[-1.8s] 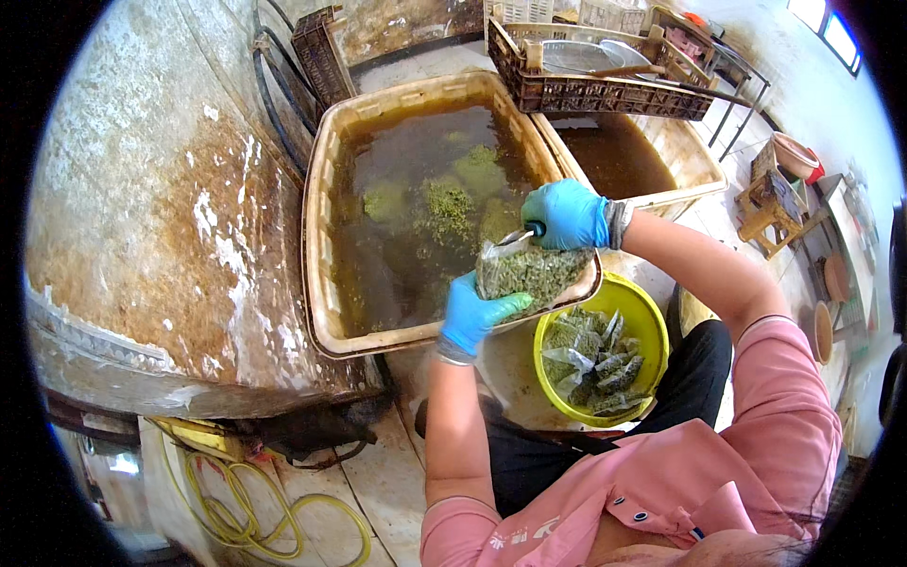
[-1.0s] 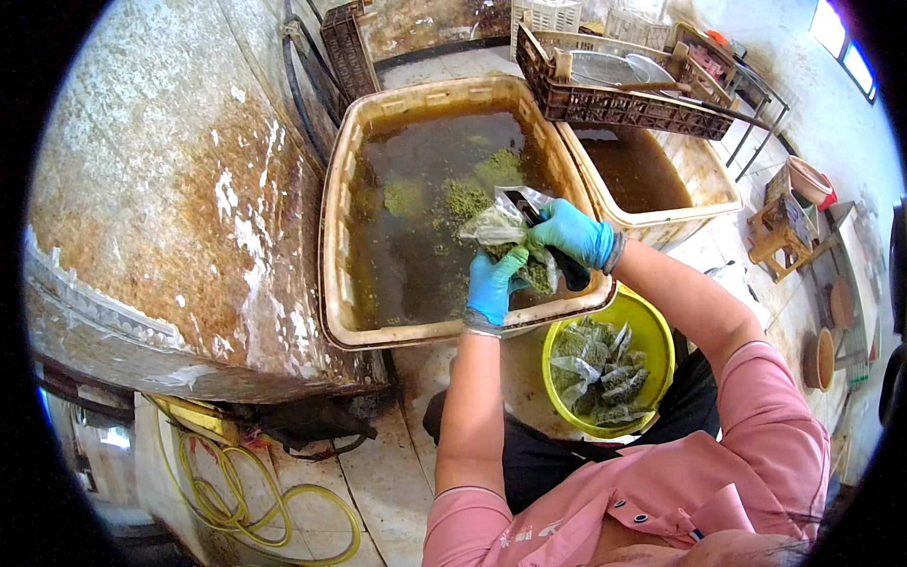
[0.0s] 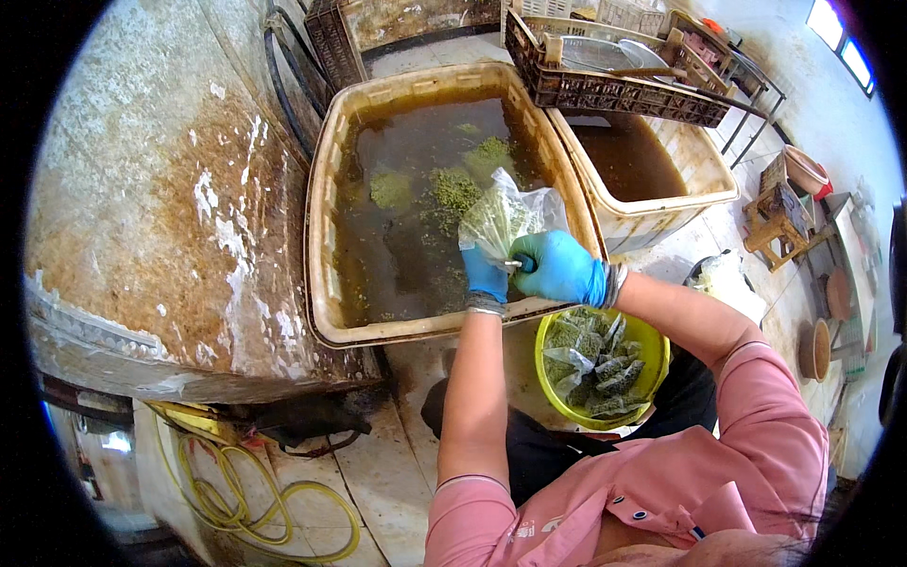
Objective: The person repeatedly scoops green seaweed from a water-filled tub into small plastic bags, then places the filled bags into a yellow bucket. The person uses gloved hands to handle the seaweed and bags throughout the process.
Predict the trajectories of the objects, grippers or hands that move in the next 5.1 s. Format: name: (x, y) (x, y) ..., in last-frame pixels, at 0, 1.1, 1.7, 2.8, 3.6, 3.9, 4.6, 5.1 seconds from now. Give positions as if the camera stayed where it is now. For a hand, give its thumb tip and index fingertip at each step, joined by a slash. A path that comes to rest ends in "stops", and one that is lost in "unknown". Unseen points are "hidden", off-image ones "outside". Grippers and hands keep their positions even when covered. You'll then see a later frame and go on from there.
black utility knife: (522, 262) (521, 91) (620, 149) (765, 311) (740, 313) (731, 314) (660, 345) (598, 365)
clear plastic bag of greens: (510, 221) (496, 157) (561, 181) (740, 296) (710, 319) hidden hidden hidden
left hand: (486, 230)/(493, 216) (457, 228)/(459, 218) (446, 221)/(438, 225) (521, 237)/(517, 219) (545, 225)/(539, 214) (552, 244)/(556, 230) (546, 259)/(549, 247) (611, 302)/(617, 292)
right hand: (518, 279)/(524, 268) (506, 114)/(516, 109) (603, 154)/(613, 155) (762, 309)/(775, 300) (702, 331)/(707, 320) (731, 317)/(735, 308) (579, 360)/(587, 355) (586, 369)/(592, 373)

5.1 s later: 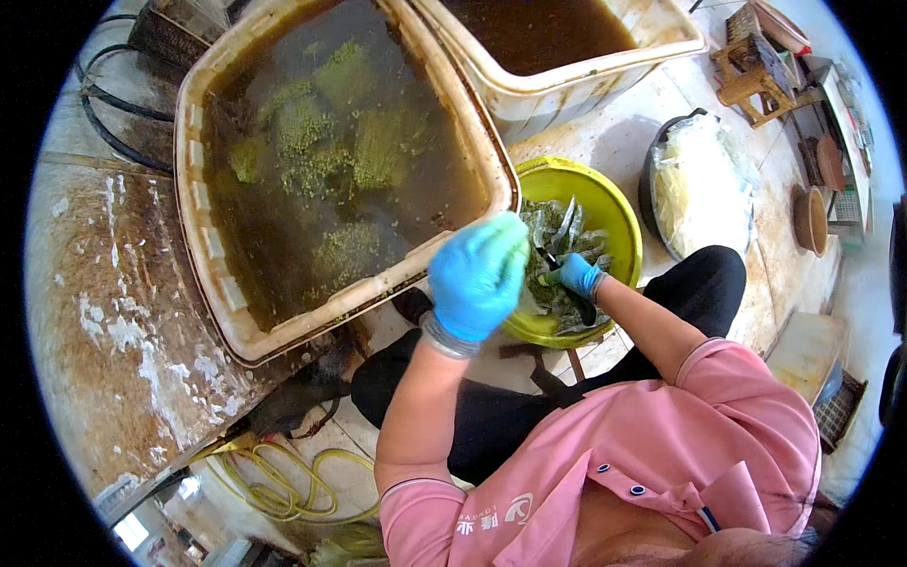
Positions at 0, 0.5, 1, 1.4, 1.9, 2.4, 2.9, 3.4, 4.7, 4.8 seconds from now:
black utility knife: (556, 269) (617, 281) (523, 223) (375, 202) (430, 136) (356, 179) (363, 164) (369, 157) (352, 88) (359, 109)
clear plastic bag of greens: (553, 295) (562, 227) (425, 189) (363, 211) (347, 224) (350, 241) (372, 245) (345, 186) (335, 191) (333, 193)
left hand: (517, 244)/(522, 229) (563, 249)/(540, 201) (429, 214)/(403, 181) (380, 227)/(342, 192) (357, 251)/(324, 226) (352, 258)/(327, 223) (366, 272)/(349, 237) (339, 213)/(347, 189) (324, 210)/(317, 180) (310, 199)/(315, 170)
right hand: (541, 278)/(551, 278) (589, 245)/(585, 272) (519, 246)/(535, 221) (389, 219)/(394, 197) (461, 132)/(465, 123) (373, 205)/(357, 185) (381, 179)/(387, 162) (346, 187)/(363, 172) (320, 134)/(343, 109) (340, 158)/(368, 137)

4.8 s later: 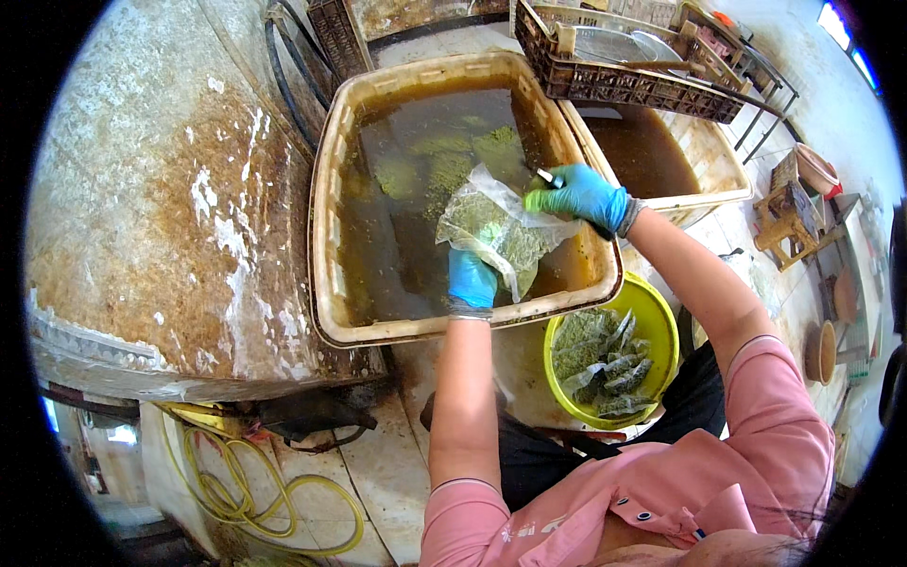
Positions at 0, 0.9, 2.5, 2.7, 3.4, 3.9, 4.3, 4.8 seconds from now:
black utility knife: (551, 179) (539, 162) (762, 346) (777, 305) (633, 382) (629, 341) (725, 299) (611, 249)
clear plastic bag of greens: (499, 230) (501, 225) (756, 300) (755, 289) hidden hidden hidden hidden
clear plastic bag of greens: hidden hidden hidden hidden hidden (605, 356) (682, 276) (559, 259)
left hand: (475, 227)/(481, 209) (464, 237)/(475, 214) (495, 217)/(492, 203) (503, 219)/(496, 203) (546, 229)/(543, 210) (557, 242)/(559, 228) (595, 250)/(621, 290) (553, 265)/(550, 238)
right hand: (530, 204)/(544, 201) (530, 186)/(534, 183) (774, 308)/(769, 315) (766, 308)/(772, 307) (601, 380)/(597, 367) (625, 350)/(624, 350) (715, 299)/(706, 296) (619, 257)/(620, 245)

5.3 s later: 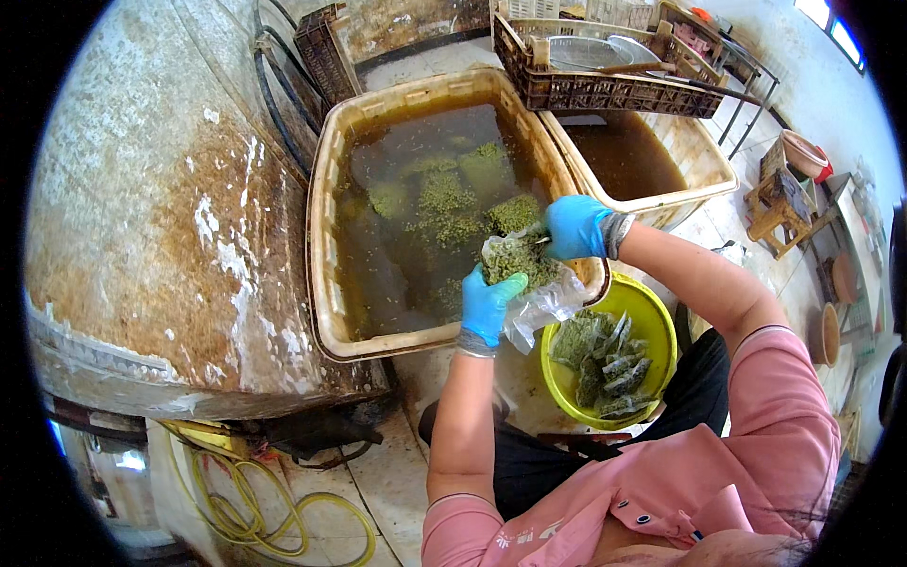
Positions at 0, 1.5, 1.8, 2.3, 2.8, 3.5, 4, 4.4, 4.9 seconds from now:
black utility knife: (543, 240) (513, 227) (513, 216) (517, 246) (540, 219) (466, 145) (516, 97) (617, 180) (670, 198)
clear plastic bag of greens: (527, 276) (492, 243) (485, 234) (464, 226) (464, 229) (457, 204) (476, 146) (542, 181) (624, 210)
left hand: (522, 277)/(514, 254) (487, 232)/(488, 228) (489, 236)/(482, 218) (474, 235)/(446, 219) (452, 229)/(453, 205) (431, 223)/(456, 202) (463, 234)/(456, 236) (493, 209)/(447, 194) (555, 222)/(520, 196)
right hand: (554, 248)/(565, 239) (495, 242)/(497, 237) (494, 234)/(497, 230) (520, 251)/(518, 239) (502, 202)/(518, 209) (460, 165)/(465, 149) (505, 109)/(515, 96) (584, 164)/(588, 162) (654, 215)/(660, 214)

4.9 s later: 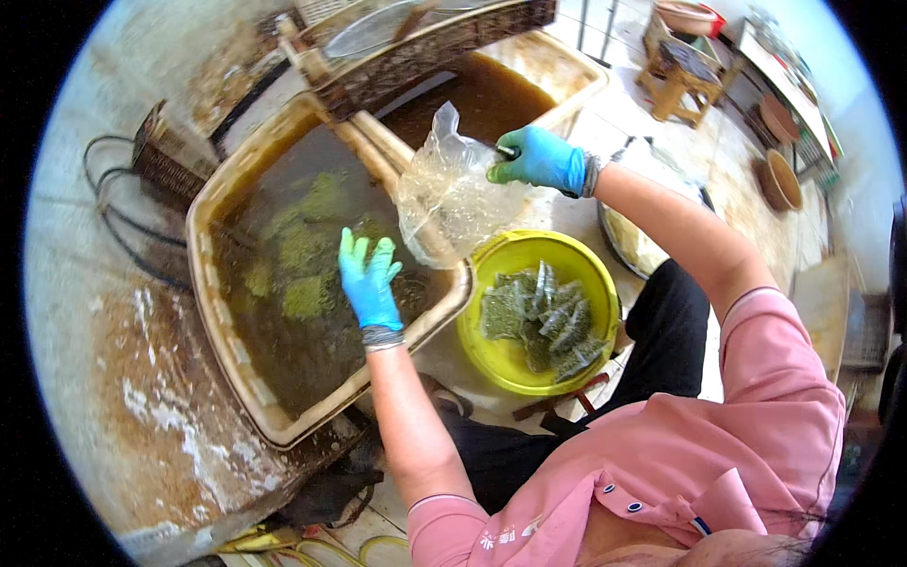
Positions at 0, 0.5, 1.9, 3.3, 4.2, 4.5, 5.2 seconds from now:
black utility knife: (507, 150) (657, 151) hidden hidden (412, 222) (347, 230) (345, 234)
clear plastic bag of greens: (456, 191) (588, 136) hidden hidden hidden hidden hidden
clear plastic bag of greens: (505, 310) (505, 310) (511, 303) (415, 292) (330, 295) (341, 291) (338, 280)
left hand: (387, 245)/(349, 231) (411, 252)/(385, 236) (406, 279)/(392, 256) (415, 276)/(401, 252) (324, 304)/(310, 289) (328, 296)/(314, 277) (345, 293)/(338, 291)
right hand: (494, 180)/(504, 173) (630, 134)/(633, 138) (512, 304)/(503, 291) (386, 252)/(372, 243) (429, 231)/(437, 219) (356, 247)/(356, 233) (349, 239)/(350, 231)

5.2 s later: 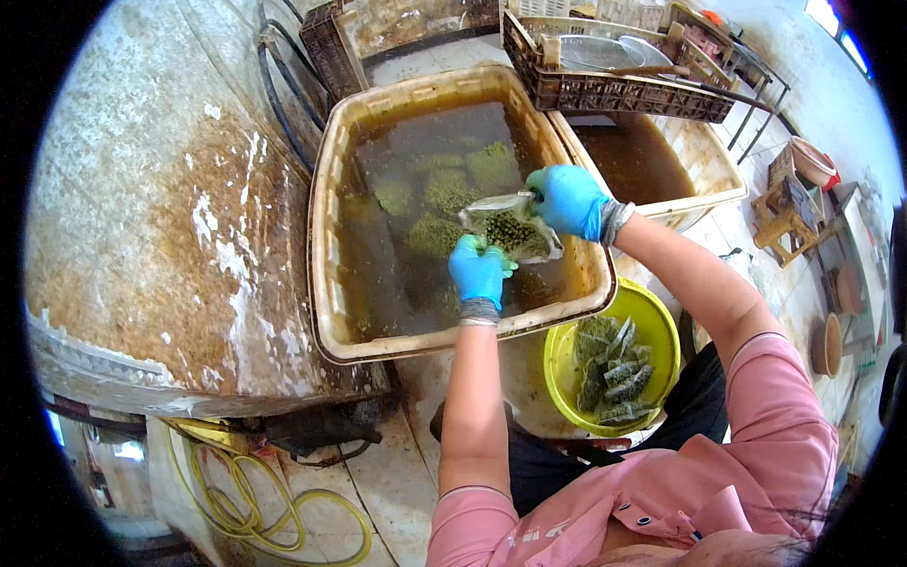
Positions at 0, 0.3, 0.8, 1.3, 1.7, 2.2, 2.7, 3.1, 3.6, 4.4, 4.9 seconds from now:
black utility knife: (534, 197) (558, 162) (571, 212) (571, 252) (502, 141) (479, 105) (673, 150) hidden hidden (623, 322) (645, 292)
clear plastic bag of greens: (510, 231) (516, 219) (497, 228) (478, 214) (446, 149) (435, 108) (625, 152) (753, 307) hidden hidden hidden
clear plastic bag of greens: hidden hidden hidden hidden hidden hidden hidden (612, 326) (612, 326) (610, 319) (628, 239)
left hand: (495, 248)/(491, 243) (479, 244)/(477, 242) (463, 229)/(480, 213) (446, 216)/(468, 194) (395, 231)/(418, 194) (427, 224)/(433, 218) (521, 220)/(500, 204) (563, 240)/(543, 211) (574, 247)/(564, 207) (565, 271)/(571, 252) (627, 275)/(608, 226)
right hand: (538, 203)/(538, 197) (569, 171)/(569, 163) (517, 183)/(513, 184) (536, 202)/(533, 222) (471, 105)/(468, 107) (467, 122)/(483, 110) (650, 160)/(660, 154) (763, 322)/(770, 327) (647, 326)/(650, 321) (620, 329)/(624, 324) (629, 293)/(639, 269)

